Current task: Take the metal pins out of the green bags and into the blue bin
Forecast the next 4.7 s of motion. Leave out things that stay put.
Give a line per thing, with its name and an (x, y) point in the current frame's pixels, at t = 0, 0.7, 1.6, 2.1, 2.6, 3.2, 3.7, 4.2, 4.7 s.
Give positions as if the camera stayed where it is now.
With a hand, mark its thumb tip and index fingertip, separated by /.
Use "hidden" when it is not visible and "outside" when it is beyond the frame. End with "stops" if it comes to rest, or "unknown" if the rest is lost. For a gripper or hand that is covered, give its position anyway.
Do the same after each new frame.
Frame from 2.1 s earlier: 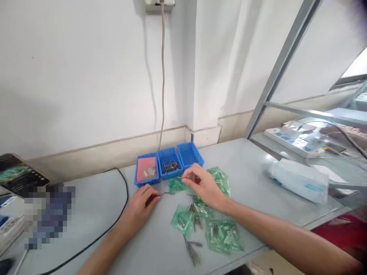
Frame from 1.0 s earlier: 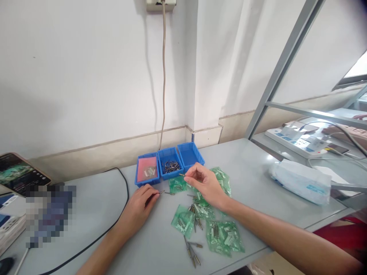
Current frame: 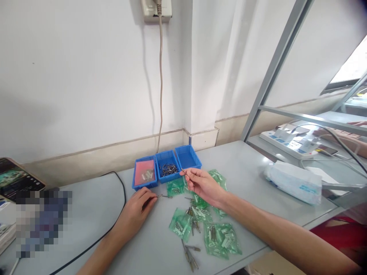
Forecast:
metal pin: (185, 173) (181, 183) (166, 197) (168, 202) (179, 187) (180, 175) stops
left hand: (156, 199)/(157, 200) (156, 199)/(158, 200) (158, 204)/(161, 202) (159, 205)/(163, 203) (156, 200)/(158, 199) (162, 201)/(165, 200) (158, 201)/(164, 199) (161, 201)/(166, 199) (157, 200)/(161, 198)
right hand: (186, 173)/(185, 177) (182, 182)/(183, 186) (174, 209)/(163, 208) (173, 206)/(169, 207) (180, 187)/(187, 189) (183, 176)/(178, 176) (184, 176)/(179, 176) stops

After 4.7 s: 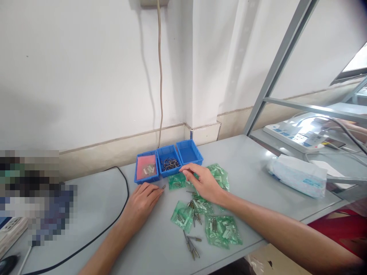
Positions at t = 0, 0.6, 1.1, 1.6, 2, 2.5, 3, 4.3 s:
left hand: (159, 194)/(163, 192) (159, 194)/(163, 193) (154, 192)/(159, 192) (155, 193)/(156, 192) (152, 188)/(157, 184) (156, 191)/(158, 190) stops
right hand: (185, 171)/(180, 173) (185, 170)/(180, 173) (185, 170)/(181, 173) (185, 170)/(181, 173) (187, 168)/(181, 167) (186, 167)/(186, 170) (186, 168)/(191, 170) (185, 167)/(186, 174)

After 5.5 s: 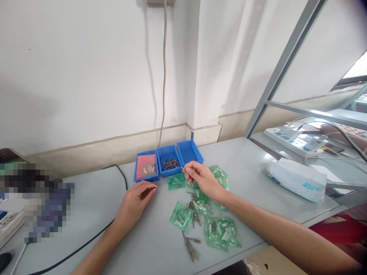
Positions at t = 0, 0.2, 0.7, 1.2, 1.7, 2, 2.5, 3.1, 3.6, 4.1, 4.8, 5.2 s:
right hand: (185, 167)/(187, 175) (186, 167)/(186, 174) (184, 170)/(180, 171) (187, 167)/(184, 169) (185, 169)/(186, 170) (181, 178)/(182, 178) (185, 170)/(183, 173) (188, 166)/(186, 168) (185, 173)/(183, 176) (186, 167)/(184, 175) (184, 174)/(184, 174) (183, 173)/(185, 174)

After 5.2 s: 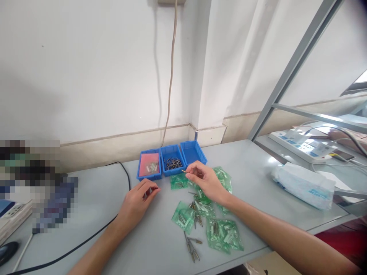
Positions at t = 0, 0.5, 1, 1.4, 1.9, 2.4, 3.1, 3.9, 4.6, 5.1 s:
metal pin: (185, 172) (187, 169) (190, 165) (189, 167) (188, 166) (186, 168) (189, 165) stops
right hand: (186, 173)/(188, 174) (189, 168)/(187, 173) (191, 166)/(189, 171) (191, 165)/(189, 170) (190, 167)/(191, 170) (188, 169)/(190, 171) (191, 166)/(191, 170) (191, 165)/(191, 171) (193, 163)/(190, 170) (193, 162)/(190, 170)

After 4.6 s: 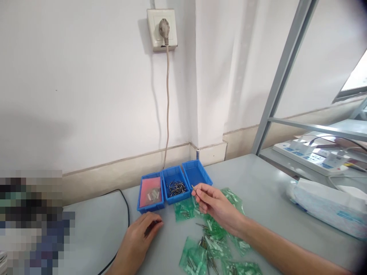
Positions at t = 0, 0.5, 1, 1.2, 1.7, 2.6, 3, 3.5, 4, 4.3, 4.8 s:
metal pin: (194, 188) (193, 190) (194, 189) (193, 191) (191, 198) (194, 193) (194, 193) (201, 193) (201, 194) (195, 196) (192, 198)
right hand: (197, 188)/(195, 197) (197, 188)/(194, 196) (197, 188)/(194, 196) (195, 190)/(194, 198) (194, 199)/(195, 201) (195, 192)/(194, 197) (195, 191)/(195, 196) (195, 193)/(198, 197) (194, 193)/(197, 197) (193, 196)/(194, 200) (192, 196)/(194, 201)

